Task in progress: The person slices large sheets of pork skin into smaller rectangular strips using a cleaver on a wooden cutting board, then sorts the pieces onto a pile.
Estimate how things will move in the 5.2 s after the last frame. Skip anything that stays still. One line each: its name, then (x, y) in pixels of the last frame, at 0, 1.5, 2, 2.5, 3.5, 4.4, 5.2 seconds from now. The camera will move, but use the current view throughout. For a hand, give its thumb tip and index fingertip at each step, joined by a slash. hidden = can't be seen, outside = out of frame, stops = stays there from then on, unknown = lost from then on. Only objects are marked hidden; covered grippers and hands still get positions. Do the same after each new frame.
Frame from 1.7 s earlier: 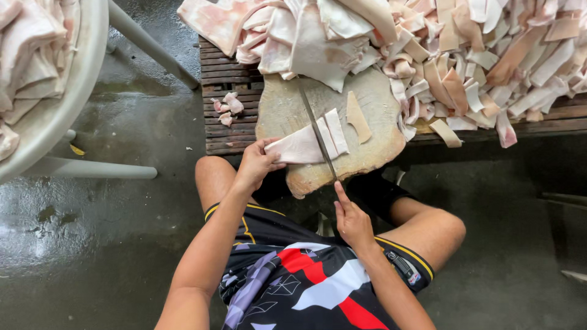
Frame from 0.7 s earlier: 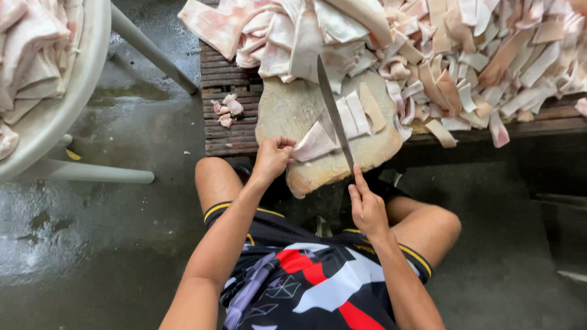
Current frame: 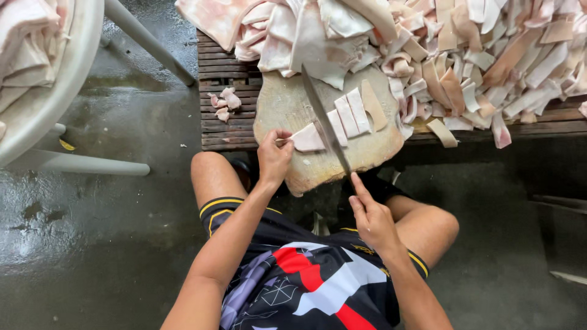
long steel cleaver: (326, 124) (430, 103) (394, 104) (387, 91) (449, 72) (384, 118) (381, 119)
narrow tapered pork skin piece: (309, 138) (364, 120) (367, 106) (368, 131) outside hidden hidden
large tan pork skin sheet: (371, 14) (371, 14) (371, 14) (371, 14) hidden (328, 100) (306, 125)
left hand: (291, 140)/(289, 134) (351, 127)/(386, 121) (363, 111)/(368, 98) (355, 138)/(357, 122) outside (313, 129)/(319, 114) (344, 126)/(330, 100)
right hand: (353, 199)/(355, 174) (404, 175)/(422, 158) (387, 171)/(400, 153) (381, 165)/(397, 144) (405, 150)/(431, 132) (370, 192)/(388, 171) (373, 185)/(389, 161)

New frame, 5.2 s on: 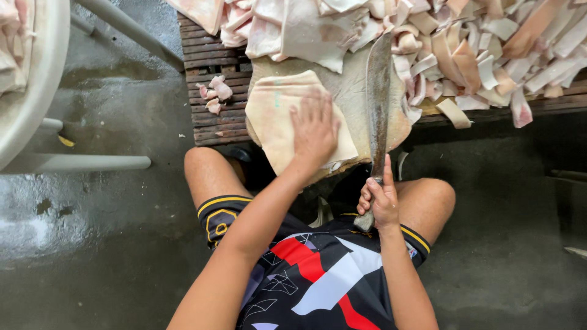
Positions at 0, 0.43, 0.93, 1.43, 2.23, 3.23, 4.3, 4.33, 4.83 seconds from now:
large tan pork skin sheet: (295, 119) (299, 117) (301, 119) (299, 118) (299, 118) (304, 120) stops
left hand: (337, 119)/(322, 91) (327, 119)/(308, 85) (328, 100)/(310, 70) (325, 114)/(317, 90) (337, 147)/(328, 118) (310, 72)/(312, 74) (319, 85)/(326, 71) (320, 82)/(327, 69) (286, 60)/(293, 56)

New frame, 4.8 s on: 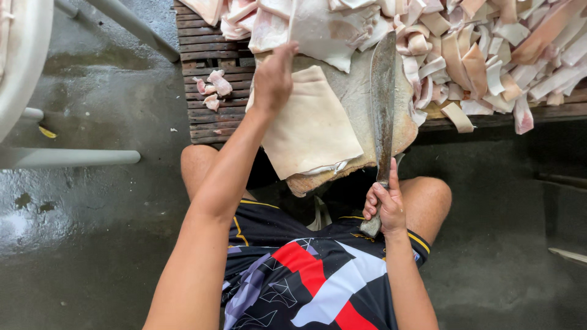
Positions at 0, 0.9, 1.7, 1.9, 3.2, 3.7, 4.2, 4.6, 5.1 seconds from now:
long steel cleaver: (383, 105) (382, 103) (380, 106) (382, 105) (374, 107) (345, 88) (392, 66) (321, 123) (387, 71)
large tan pork skin sheet: (307, 124) (305, 118) (319, 96) (310, 132) (305, 123) (292, 131) (288, 130) (288, 138) (281, 131)
left hand: (288, 60)/(296, 55) (287, 116)/(248, 91) (335, 116)/(331, 101) (354, 164)/(349, 141) (279, 133)/(264, 127) (262, 132)/(264, 123) (255, 136)/(256, 123) (251, 132)/(251, 116) (253, 133)/(254, 118)
right hand: (375, 188)/(393, 161) (376, 183)/(392, 155) (381, 179)/(389, 154) (385, 179)/(392, 155) (382, 177)/(388, 156) (363, 192)/(372, 164) (383, 211)/(415, 179) (337, 204)/(342, 178) (380, 203)/(403, 181)

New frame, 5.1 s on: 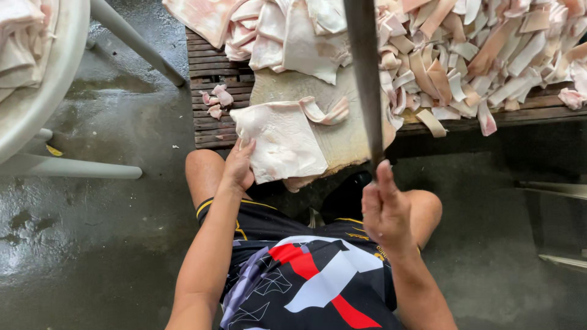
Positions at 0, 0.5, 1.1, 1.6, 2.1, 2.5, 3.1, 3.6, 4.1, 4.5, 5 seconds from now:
long steel cleaver: (367, 78) (352, 71) (307, 106) (337, 73) (341, 102) (314, 118) (324, 125) (415, 91) (348, 119) (315, 112) (466, 105)
large tan pork skin sheet: (281, 140) (292, 130) (283, 123) (272, 139) (293, 141) (295, 146) (296, 147) (291, 140) (286, 145) (292, 139) (292, 138)
left hand: (256, 140)/(257, 128) (266, 133)/(265, 117) (266, 140)/(266, 127) (255, 133)/(255, 117) (276, 129)/(285, 115) (272, 145)/(269, 139) (262, 145)/(266, 139) (264, 136)/(267, 128) (266, 133)/(266, 127) (278, 150)/(274, 146) (275, 150)/(271, 143)
right hand: (368, 189)/(385, 166) (360, 162)/(368, 134) (334, 184)/(335, 161) (351, 188)/(359, 163) (358, 172)/(363, 150) (331, 186)/(335, 163) (337, 191)/(340, 168) (377, 196)/(403, 169) (352, 189)/(356, 167) (338, 197)/(344, 174) (371, 217)/(402, 209)

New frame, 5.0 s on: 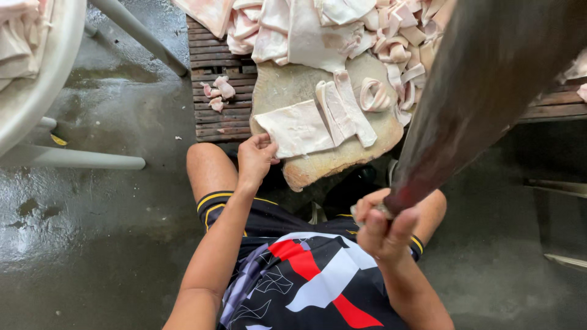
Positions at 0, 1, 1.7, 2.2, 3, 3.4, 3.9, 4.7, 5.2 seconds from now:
long steel cleaver: (477, 96) (297, 107) (288, 99) (319, 107) (313, 129) (314, 111) (438, 122) (427, 111) (439, 112)
large tan pork skin sheet: (295, 128) (287, 126) (324, 112) (324, 112) (324, 112) (324, 112) (346, 122) (332, 141) (343, 129)
left hand: (276, 142)/(273, 134) (281, 140)/(278, 137) (271, 127)/(272, 124) (302, 121)/(301, 122) (284, 132)/(286, 132) (288, 131)/(292, 128) (343, 154)/(384, 133) (310, 158)/(373, 130) (350, 135)/(360, 109)
right hand: (373, 213)/(405, 207) (327, 185)/(330, 162) (321, 183)/(322, 161) (335, 183)/(343, 159) (339, 209)/(344, 179) (335, 186)/(342, 158) (425, 205)/(429, 183) (422, 186)/(422, 164) (427, 189)/(427, 169)

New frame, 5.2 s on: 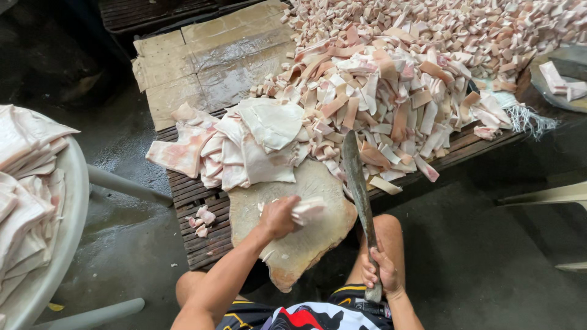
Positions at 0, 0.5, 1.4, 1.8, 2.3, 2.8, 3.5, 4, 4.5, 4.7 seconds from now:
long steel cleaver: (358, 186) (367, 178) (349, 177) (327, 185) (277, 204) (356, 156) (292, 178) (297, 182) (273, 216) (289, 205)
large tan pork skin sheet: (303, 211) (323, 80) hidden hidden hidden hidden hidden hidden hidden hidden
white rounded pork skin sheet: (271, 122) (271, 122) (265, 119) (277, 203) (260, 232) (258, 235) (264, 236) (270, 240) (260, 243) (246, 242)
left hand: (299, 225)/(299, 203) (333, 81)/(313, 68) (258, 121)/(254, 124) (255, 213)/(254, 212) (233, 247)/(240, 230) (231, 237)/(231, 226) (239, 239)/(237, 227) (252, 234)/(250, 221) (244, 238)/(242, 226) (233, 234)/(234, 221)
right hand: (373, 250)/(369, 232) (380, 239)/(375, 254) (369, 238)/(362, 226) (352, 244)/(348, 225) (306, 265)/(303, 244) (311, 268)/(310, 252) (311, 282)/(315, 266) (319, 260)/(320, 235) (306, 277)/(302, 257) (318, 264)/(317, 243)

